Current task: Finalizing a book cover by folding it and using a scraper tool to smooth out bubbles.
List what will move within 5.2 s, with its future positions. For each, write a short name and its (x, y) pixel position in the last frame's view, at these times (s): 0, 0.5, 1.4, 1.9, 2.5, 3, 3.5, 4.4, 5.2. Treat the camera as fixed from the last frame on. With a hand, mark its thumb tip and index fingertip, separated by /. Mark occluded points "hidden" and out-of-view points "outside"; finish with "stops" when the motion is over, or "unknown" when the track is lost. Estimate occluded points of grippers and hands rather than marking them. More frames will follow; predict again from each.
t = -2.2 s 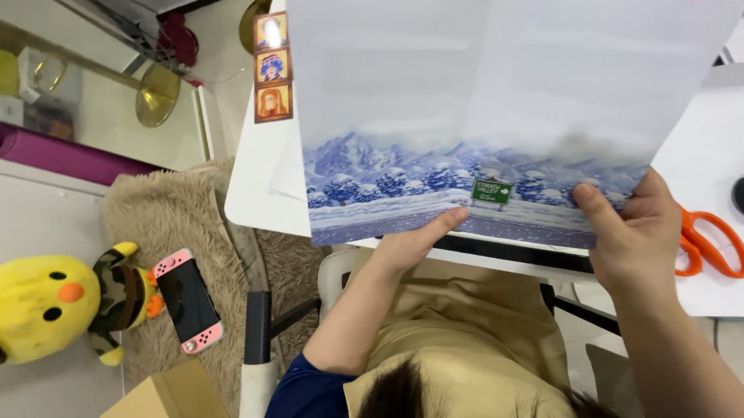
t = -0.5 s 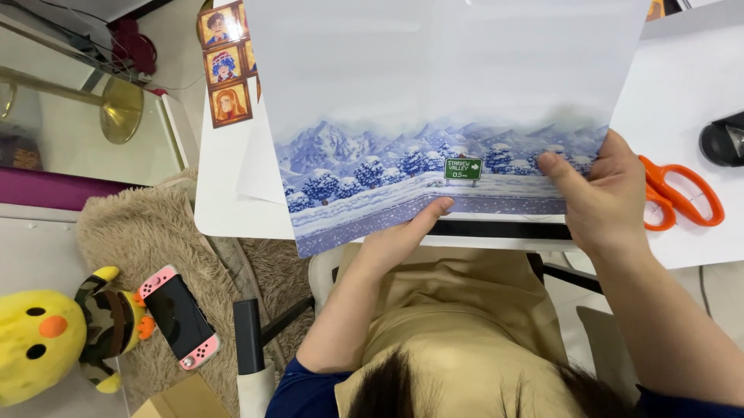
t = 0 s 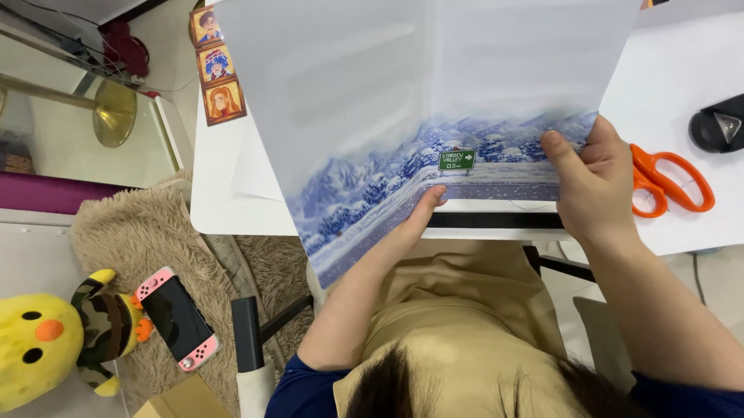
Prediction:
snowy landscape book cover: (430, 99) (435, 98) (471, 114) (480, 106) (447, 118) (463, 101) (458, 81) stops
left hand: (437, 191)/(442, 188) (445, 188)/(405, 149) (446, 206)/(455, 212) (431, 203)/(431, 203) (385, 142)/(327, 97) (474, 184)/(458, 139) (470, 152)/(460, 106) (481, 170)/(454, 105) (475, 154)/(418, 103)
right hand: (549, 134)/(549, 112) (553, 133)/(554, 111) (610, 127)/(647, 90) (669, 109)/(676, 90) (511, 193)/(546, 113) (496, 190)/(490, 158) (492, 164)/(489, 129) (474, 119)/(463, 86) (509, 105)/(517, 63)

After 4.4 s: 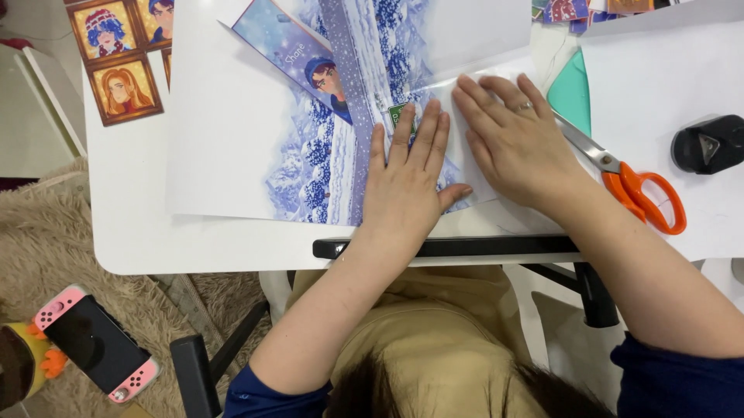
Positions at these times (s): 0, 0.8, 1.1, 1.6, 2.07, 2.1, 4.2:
left hand: (470, 189)/(444, 114) (465, 172)/(402, 110) (442, 185)/(387, 113) (429, 201)/(404, 117) stops
right hand: (471, 135)/(457, 92) (506, 117)/(519, 67) (505, 118)/(509, 73) (458, 135)/(447, 91) (560, 168)/(554, 121) (580, 156)/(591, 102) (570, 169)/(599, 87)

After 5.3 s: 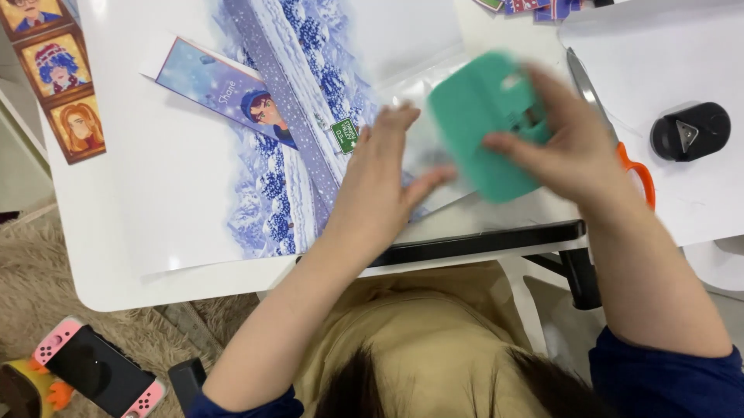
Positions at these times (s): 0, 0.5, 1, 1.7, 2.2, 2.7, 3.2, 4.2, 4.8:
teal plastic scraper: (493, 125) (508, 101) (500, 100) (501, 97) (498, 101) (502, 112) (504, 118) (463, 125) (447, 130)
left hand: (443, 169)/(417, 116) (433, 220)/(421, 134) (433, 220)/(423, 133) (433, 220)/(423, 133) (433, 221)/(425, 134) (435, 218)/(426, 134) (434, 219)/(427, 138) (436, 208)/(382, 120) (433, 210)/(382, 120)
right hand: (487, 143)/(503, 74) (503, 106)/(511, 50) (492, 107)/(500, 51) (496, 107)/(499, 51) (492, 110)/(497, 51) (493, 119)/(499, 64) (499, 123)/(505, 66) (459, 129)/(463, 70) (445, 136)/(446, 75)

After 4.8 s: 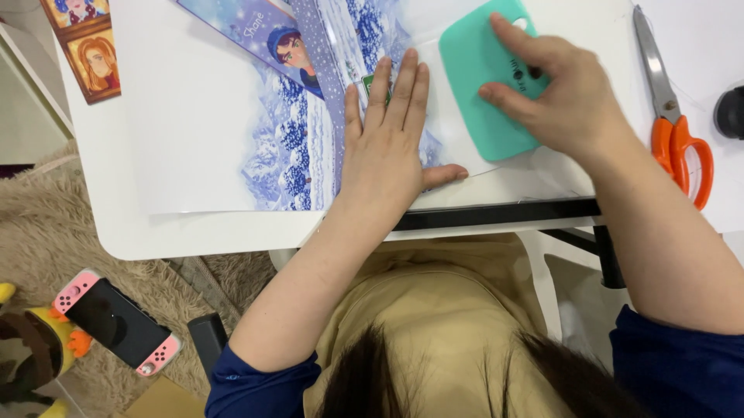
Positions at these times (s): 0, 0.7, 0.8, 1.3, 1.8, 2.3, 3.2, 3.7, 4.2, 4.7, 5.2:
snowy landscape book cover: (416, 46) (416, 51) (416, 51) (411, 55) (406, 55) (406, 57) (404, 58) (410, 56) (417, 53) (415, 55) (411, 50)
teal plastic scraper: (494, 81) (493, 99) (492, 98) (483, 96) (462, 89) (442, 91) (437, 114) (433, 117) (394, 117) (388, 117) (383, 113)
left hand: (464, 175)/(422, 67) (469, 173)/(422, 66) (467, 172)/(421, 66) (407, 181)/(369, 83) (402, 196)/(356, 77) (397, 199)/(356, 76) (399, 197)/(357, 78) (373, 177)/(338, 90) (371, 175)/(323, 84) (372, 176)/(324, 83) (374, 178)/(305, 75)
right hand: (489, 91)/(499, 18) (483, 108)/(494, 40) (482, 108)/(494, 39) (480, 103)/(487, 28) (458, 93)/(467, 22) (435, 98)/(437, 28) (428, 122)/(433, 56) (428, 125)/(429, 59) (393, 123)/(388, 51) (379, 124)/(374, 58) (378, 120)/(372, 52)

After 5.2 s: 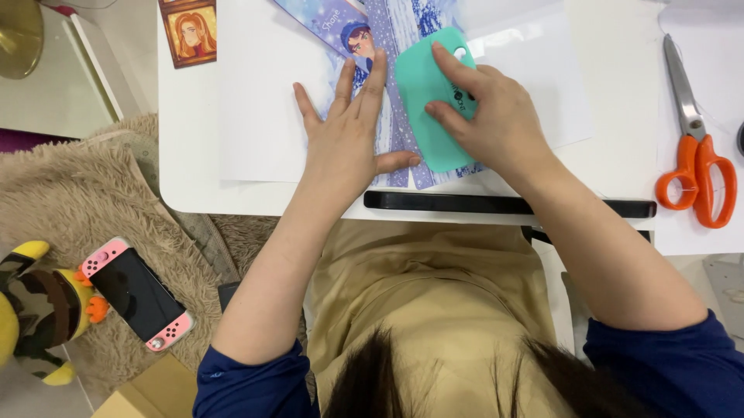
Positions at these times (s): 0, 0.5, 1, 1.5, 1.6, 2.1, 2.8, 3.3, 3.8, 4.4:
snowy landscape book cover: (474, 44) (480, 45) (479, 51) (490, 53) (489, 57) (493, 57) (502, 56) (499, 57) (503, 61) (487, 53)
teal plastic scraper: (439, 100) (448, 107) (505, 96) (515, 179) (517, 186) (508, 188) (549, 184) (572, 190) (567, 190) (640, 130)
left hand: (420, 161)/(380, 56) (419, 161)/(389, 64) (423, 164)/(397, 66) (451, 148)/(461, 76) (457, 137)/(464, 71) (459, 135)/(463, 66) (454, 140)/(463, 69) (510, 135)/(519, 60) (513, 134)/(525, 65) (498, 151)/(501, 53)
right hand: (434, 105)/(438, 45) (443, 116)/(444, 53) (502, 102)/(543, 36) (521, 194)/(483, 179) (517, 201)/(484, 186) (506, 201)/(474, 186) (532, 202)/(514, 184) (568, 203)/(540, 187) (568, 201)/(534, 186) (643, 143)/(667, 105)

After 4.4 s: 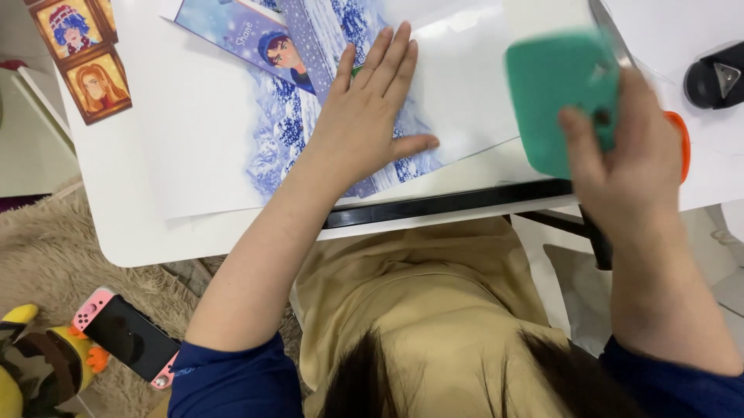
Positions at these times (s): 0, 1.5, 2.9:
snowy landscape book cover: (401, 44) (413, 43) (415, 57)
teal plastic scraper: (564, 102) outside (379, 17)
left hand: (437, 142)/(415, 42) (422, 170)/(455, 145) (426, 173)/(458, 144)
right hand: (569, 115)/(586, 72) outside (377, 27)/outside

